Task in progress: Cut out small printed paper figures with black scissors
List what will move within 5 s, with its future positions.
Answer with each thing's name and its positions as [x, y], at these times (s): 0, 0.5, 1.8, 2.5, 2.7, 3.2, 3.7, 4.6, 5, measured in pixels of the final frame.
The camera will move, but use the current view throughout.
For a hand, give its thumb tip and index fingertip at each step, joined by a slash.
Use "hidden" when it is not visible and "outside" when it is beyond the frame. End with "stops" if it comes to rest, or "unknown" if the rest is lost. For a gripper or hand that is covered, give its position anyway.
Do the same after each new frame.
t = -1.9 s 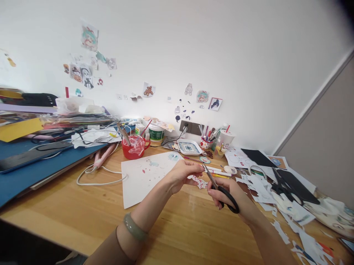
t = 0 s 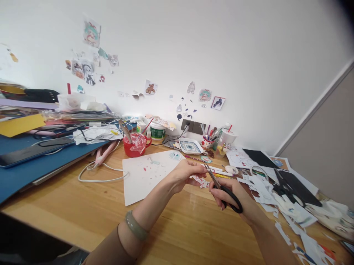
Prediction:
black-handled scissors: [219, 186] [219, 186] [218, 186] [218, 185] [218, 185] [218, 186] [219, 186] [226, 177] [231, 175]
tiny printed paper figure: [207, 170] [207, 170] [206, 168] [206, 168] [206, 168] [206, 168] [206, 168] [212, 183] [216, 178]
left hand: [209, 170]/[206, 173] [209, 170]/[207, 172] [208, 168]/[206, 171] [208, 169]/[205, 171] [208, 169]/[206, 171] [208, 169]/[205, 170] [208, 168]/[206, 169] [211, 183]/[211, 183] [217, 180]/[215, 179]
right hand: [209, 189]/[211, 193] [209, 189]/[211, 193] [206, 186]/[210, 191] [207, 187]/[210, 192] [207, 186]/[210, 192] [207, 187]/[210, 192] [208, 187]/[210, 192] [212, 182]/[216, 174] [216, 179]/[221, 172]

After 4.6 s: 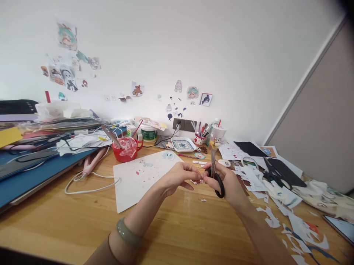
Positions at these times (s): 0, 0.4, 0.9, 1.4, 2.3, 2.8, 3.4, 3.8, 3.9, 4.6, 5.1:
black-handled scissors: [214, 171] [218, 168] [219, 169] [220, 168] [224, 168] [223, 168] [211, 179] stops
tiny printed paper figure: [201, 178] [205, 173] [206, 171] [205, 169] [208, 169] [207, 168] [201, 165] [200, 165] stops
left hand: [201, 178]/[201, 179] [205, 175]/[204, 174] [206, 172]/[203, 171] [206, 171]/[203, 171] [207, 170]/[206, 170] [207, 170]/[206, 171] [201, 164]/[200, 167] [200, 165]/[199, 167] [200, 165]/[199, 167] [199, 165]/[197, 166] [198, 164]/[196, 165]
right hand: [201, 177]/[205, 170] [205, 174]/[209, 166] [207, 171]/[210, 166] [206, 170]/[211, 165] [209, 169]/[215, 164] [208, 170]/[215, 164] [202, 181]/[201, 182] [202, 185]/[203, 186] stops

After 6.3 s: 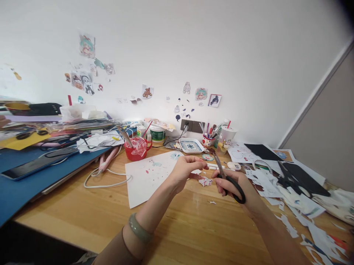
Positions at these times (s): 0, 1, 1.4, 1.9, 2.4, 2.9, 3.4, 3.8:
black-handled scissors: [226, 177] [223, 174] [223, 174] [224, 172] [224, 173] [224, 172] [225, 171] [241, 167]
left hand: [207, 164]/[207, 166] [162, 160]/[161, 160] unknown
right hand: [214, 177]/[213, 179] [212, 172]/[213, 175] [212, 172]/[214, 177] [213, 169]/[215, 174] [214, 169]/[214, 175] [214, 171]/[214, 175] [215, 170]/[215, 175] [231, 162]/[229, 165]

